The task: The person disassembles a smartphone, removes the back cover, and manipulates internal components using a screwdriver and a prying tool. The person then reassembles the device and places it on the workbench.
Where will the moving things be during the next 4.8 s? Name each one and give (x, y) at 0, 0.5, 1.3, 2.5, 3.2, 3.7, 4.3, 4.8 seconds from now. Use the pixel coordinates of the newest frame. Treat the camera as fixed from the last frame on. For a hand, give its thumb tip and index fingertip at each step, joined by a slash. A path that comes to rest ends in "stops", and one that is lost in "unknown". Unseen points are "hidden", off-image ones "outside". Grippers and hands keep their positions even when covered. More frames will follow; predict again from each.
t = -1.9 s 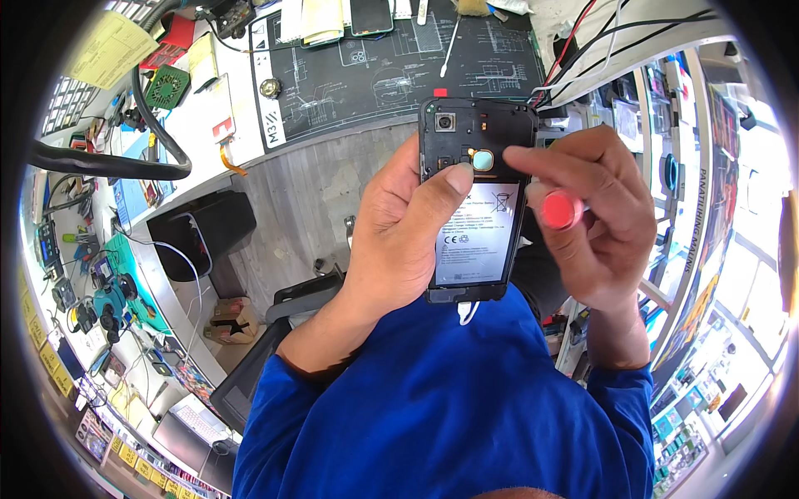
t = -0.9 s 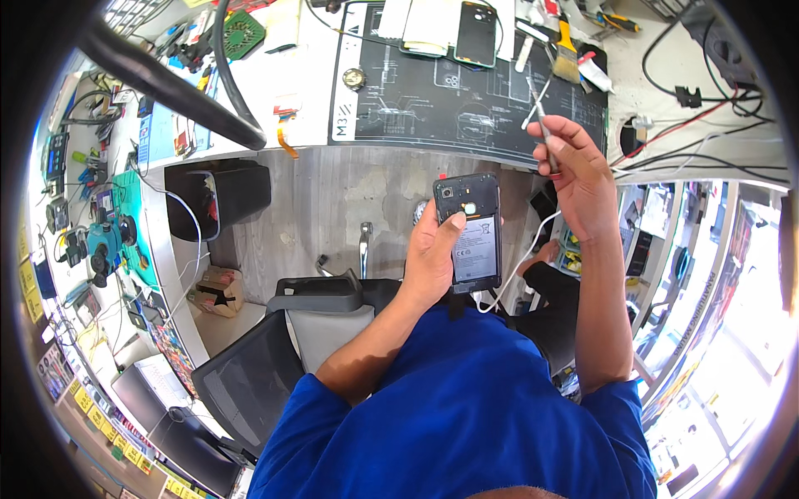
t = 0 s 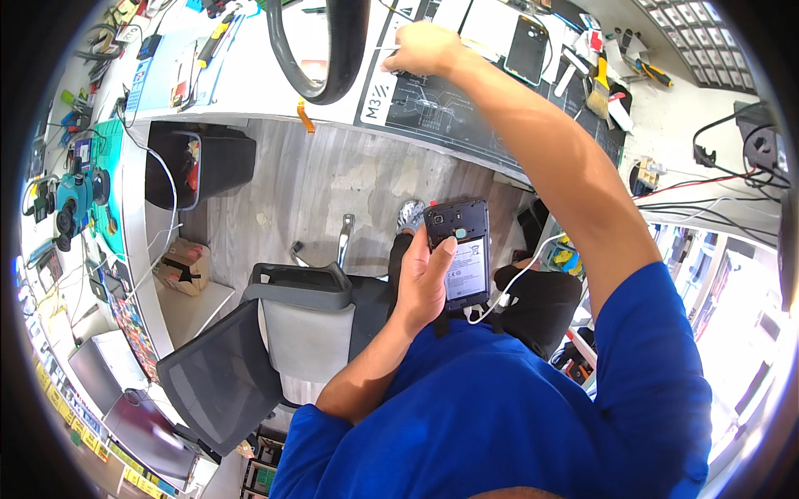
black smartphone with exposed battery: (461, 253) (466, 241) (474, 242) (471, 231) (528, 223) (586, 244) (514, 168) (548, 179)
precision screwdriver with red cap: (392, 47) (488, 109) (511, 116) (494, 86) (642, 178) (676, 232) (641, 261) (627, 251)
round metal magnetic screw holder: (388, 65) (468, 101) (479, 109) stops
left hand: (454, 241)/(460, 214) (459, 227)/(466, 203) (464, 228)/(472, 205) (462, 212)/(474, 193) (528, 194)/(536, 174) (600, 223)/(597, 185) (520, 156)/(521, 143) (554, 160)/(555, 147)
right hand: (383, 69)/(404, 54) (467, 110)/(483, 100) (497, 118)/(496, 100) (474, 94)/(477, 90) (608, 172)/(596, 163) (665, 218)/(644, 207) (631, 253)/(616, 249) (621, 238)/(605, 247)

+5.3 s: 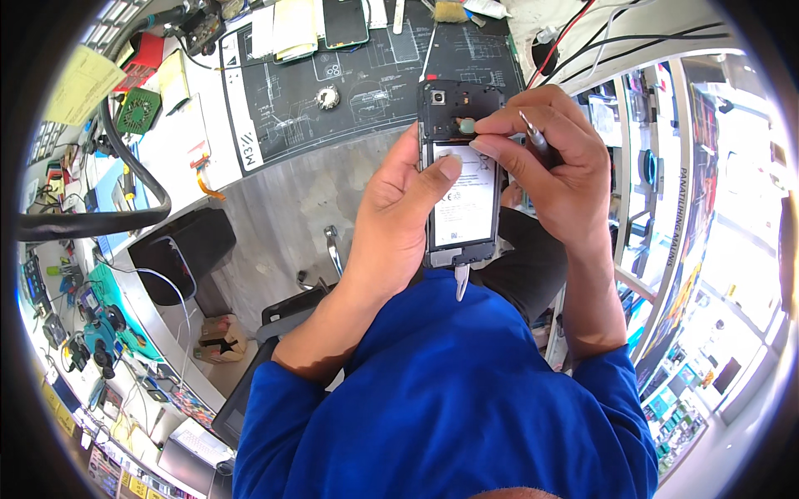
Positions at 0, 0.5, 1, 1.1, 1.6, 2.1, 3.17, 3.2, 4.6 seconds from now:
black smartphone with exposed battery: (462, 175) (482, 197) (487, 216) (486, 213) (467, 197) (472, 201) stops
precision screwdriver with red cap: (537, 140) (562, 175) (573, 190) (578, 186) (582, 169) (553, 156) (547, 161) (546, 161) (515, 171)
left hand: (453, 159)/(459, 124) (480, 198)/(482, 134) (480, 214)/(491, 147) (480, 212)/(493, 147) (454, 189)/(468, 138) (458, 197)/(469, 139) (465, 203)/(468, 136) (464, 203)/(468, 136) (477, 202)/(479, 139)
right hand: (487, 147)/(485, 124) (505, 172)/(500, 145) (513, 190)/(506, 159) (514, 189)/(510, 150) (572, 187)/(556, 114) (589, 172)/(561, 141) (582, 179)/(555, 146) (581, 178)/(554, 146) (583, 206)/(555, 174)

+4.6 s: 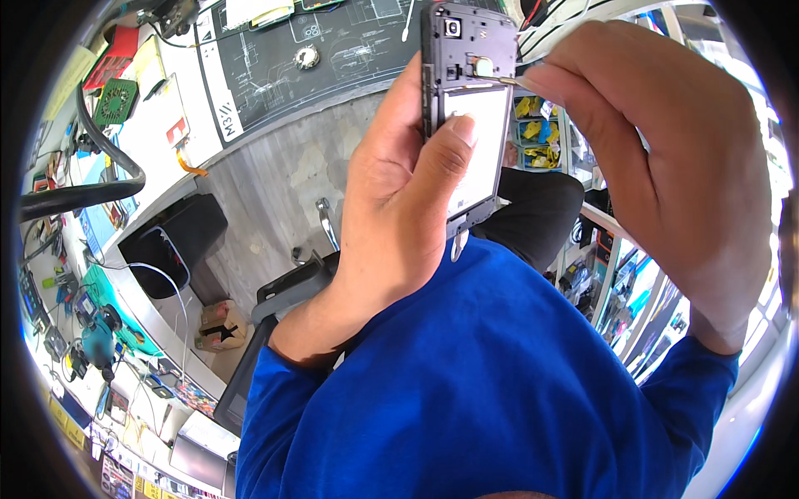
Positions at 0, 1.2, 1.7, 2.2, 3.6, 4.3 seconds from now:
black smartphone with exposed battery: (471, 120) (464, 135) (457, 140) (459, 132) (454, 130) (447, 127)
precision screwdriver with red cap: (514, 82) (516, 100) (540, 116) (504, 97) (564, 101) (575, 94)
left hand: (473, 118)/(469, 59) (463, 133)/(454, 70) (458, 139)/(451, 80) (458, 130)/(455, 73) (452, 122)/(444, 68) (442, 119)/(437, 64)
right hand: (596, 121)/(560, 82) (575, 130)/(550, 103) (567, 135)/(551, 108) (566, 131)/(553, 108) (553, 119)/(551, 99) (548, 105)/(552, 89)

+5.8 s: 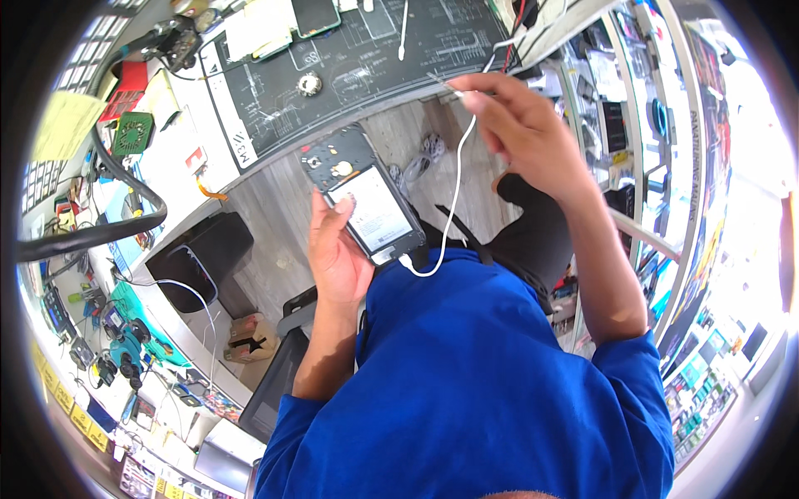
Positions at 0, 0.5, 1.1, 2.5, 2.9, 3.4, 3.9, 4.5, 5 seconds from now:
black smartphone with exposed battery: (363, 196) (395, 204) (374, 214) (445, 203) (467, 182) (486, 171) (510, 173) (504, 172) (498, 170)
precision screwdriver with red cap: (462, 94) (383, 42) (365, 36) (462, 152) (402, 124) (404, 126) (395, 142) (399, 142) hidden
left hand: (347, 202)/(342, 160) (383, 207)/(385, 175) (364, 216)/(368, 187) (439, 210)/(429, 189) (464, 191)/(463, 174) (485, 183)/(490, 167) (506, 178)/(515, 165) (501, 175)/(513, 162) (495, 179)/(496, 163)
right hand: (472, 103)/(459, 99) (380, 47)/(386, 43) (362, 41)/(375, 34) (435, 143)/(436, 162) (396, 134)/(406, 129) (401, 132)/(402, 128) (394, 153)/(393, 149) (398, 152)/(394, 149) (377, 193)/(376, 191)

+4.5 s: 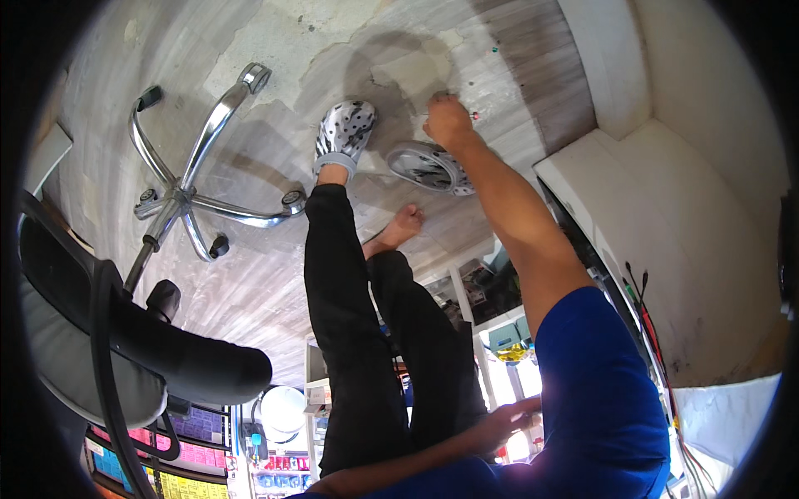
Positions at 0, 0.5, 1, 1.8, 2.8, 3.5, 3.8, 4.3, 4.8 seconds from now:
black smartphone with exposed battery: (548, 428) (560, 444) hidden hidden hidden hidden hidden hidden hidden
left hand: (536, 418)/(549, 406) (552, 455)/(565, 429) unknown
right hand: (432, 119)/(433, 108) (424, 233)/(419, 213) unknown

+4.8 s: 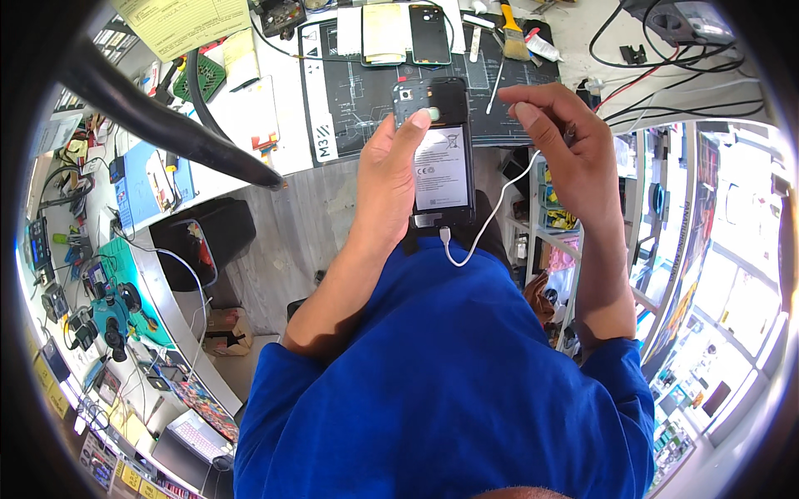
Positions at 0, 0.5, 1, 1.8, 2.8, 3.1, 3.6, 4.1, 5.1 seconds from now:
black smartphone with exposed battery: (436, 152) (402, 183) (404, 207) (405, 209) (450, 170) (505, 159) (568, 171) (584, 189) (561, 163)
precision screwdriver with red cap: (568, 132) (456, 91) (431, 84) (407, 82) (505, 94) (544, 117) (600, 120) (629, 127) (622, 138)
left hand: (420, 111)/(433, 111) (373, 168)/(383, 150) (371, 204)/(375, 182) (375, 209)/(377, 193) (422, 155)/(427, 136) (480, 144)/(482, 123) (535, 141)/(545, 147) (556, 141)/(568, 154) (534, 134)/(551, 114)
right hand: (525, 113)/(509, 98) (443, 96)/(438, 95) (416, 94)/(416, 95) (397, 99)/(400, 96) (482, 104)/(476, 108) (512, 125)/(506, 117) (558, 117)/(550, 108) (580, 116)/(568, 104) (585, 119)/(577, 102)

